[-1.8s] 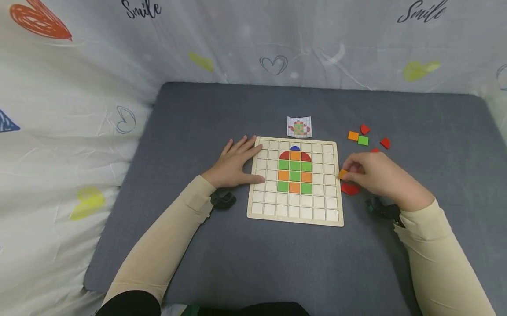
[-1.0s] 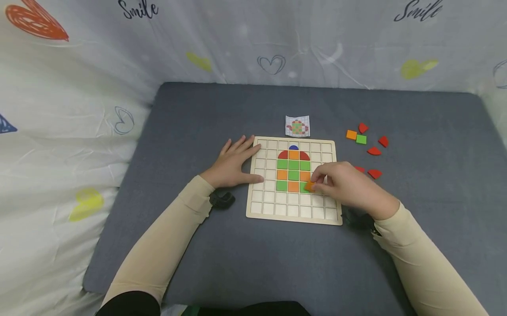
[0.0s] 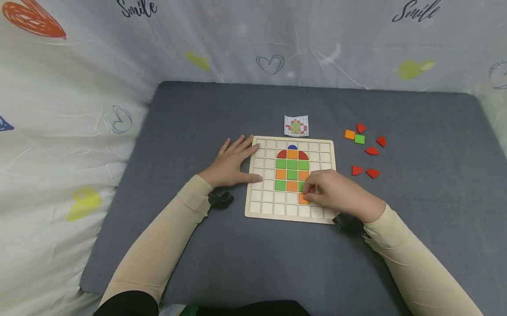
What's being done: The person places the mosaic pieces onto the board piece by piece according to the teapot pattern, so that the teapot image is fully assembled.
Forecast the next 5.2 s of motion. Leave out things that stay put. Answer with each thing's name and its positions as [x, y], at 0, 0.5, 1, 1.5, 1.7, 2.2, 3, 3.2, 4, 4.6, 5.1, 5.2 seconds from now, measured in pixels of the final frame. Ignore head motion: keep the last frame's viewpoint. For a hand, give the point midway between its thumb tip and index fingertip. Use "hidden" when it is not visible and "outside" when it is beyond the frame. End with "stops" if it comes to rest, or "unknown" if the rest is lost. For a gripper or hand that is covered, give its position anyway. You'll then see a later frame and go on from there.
green square tile: [360, 139] [360, 139] [360, 139] [359, 138] [359, 139] [356, 147] [331, 160] [320, 167] [293, 195] stops
right hand: [304, 198] [320, 174] [346, 149] [356, 139] [357, 139] [354, 147] [331, 161] [320, 168] [292, 196] [290, 199] [298, 189] [302, 185]

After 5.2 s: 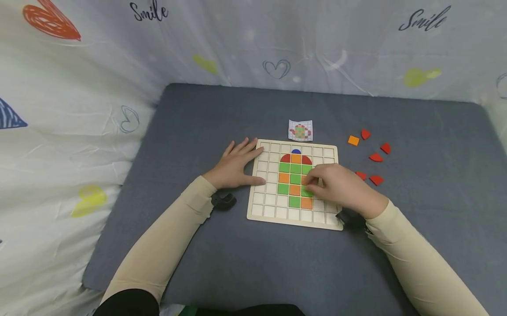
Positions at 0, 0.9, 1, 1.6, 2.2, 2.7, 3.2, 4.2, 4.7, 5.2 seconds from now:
orange square tile: [353, 140] hidden hidden [352, 144] [356, 143] [344, 149] [316, 165] [285, 194] [282, 200] [283, 201]
right hand: [305, 189] [343, 149] [345, 146] [349, 143] [357, 144] [342, 149] [316, 164] [283, 194] [280, 200] [279, 200]

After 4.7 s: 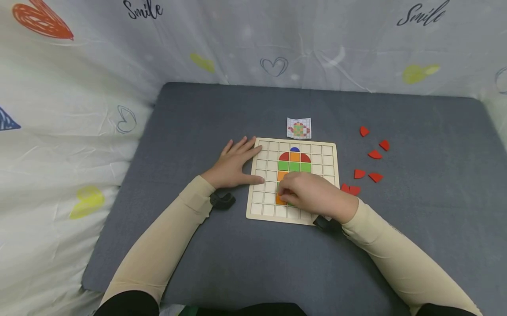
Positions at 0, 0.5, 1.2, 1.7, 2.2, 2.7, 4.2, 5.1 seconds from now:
red quarter-circle tile: [360, 174] [360, 174] [360, 174] [360, 174] [360, 174] [360, 175] [336, 166] [317, 169]
right hand: [279, 199] [278, 199] [290, 193] [330, 180] [355, 176] [355, 177] [334, 163] [315, 168]

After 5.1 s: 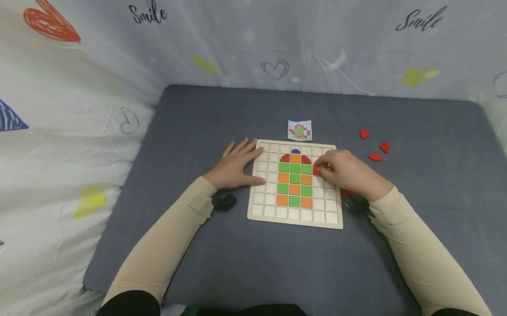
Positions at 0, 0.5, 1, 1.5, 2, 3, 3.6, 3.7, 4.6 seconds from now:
red quarter-circle tile: [345, 192] [345, 192] [345, 192] [345, 192] [346, 191] [344, 189] [338, 179] [334, 179] [328, 182]
right hand: [315, 169] [314, 170] [315, 170] [326, 175] [341, 188] [344, 191] [335, 182] [332, 181] [325, 182]

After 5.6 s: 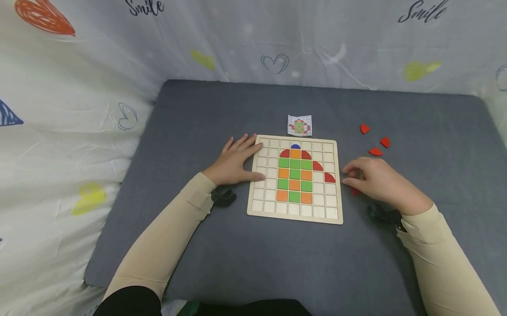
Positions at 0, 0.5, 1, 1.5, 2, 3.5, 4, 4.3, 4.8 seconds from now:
red quarter-circle tile: [354, 190] [355, 188] [352, 191] [347, 189] [334, 186] [330, 187] stops
red quarter-circle tile: [375, 152] [375, 152] [375, 152] [375, 152] [375, 152] [375, 152] [375, 153] [374, 153] [366, 163]
right hand: [341, 179] [353, 190] [351, 194] [349, 191] [336, 188] [345, 170] [373, 148] [372, 152] [364, 165]

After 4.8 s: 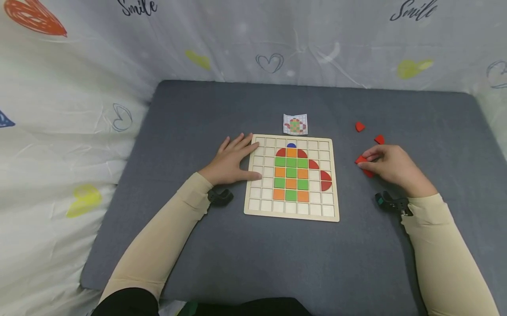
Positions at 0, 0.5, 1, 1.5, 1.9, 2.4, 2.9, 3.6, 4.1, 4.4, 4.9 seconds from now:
red quarter-circle tile: [361, 161] [354, 162] [339, 168] [322, 187] [320, 191] [317, 195] stops
right hand: [359, 162] [351, 166] [336, 172] [322, 192] [320, 192] [315, 197] [315, 198] [314, 199] [315, 199] [319, 197] [351, 178]

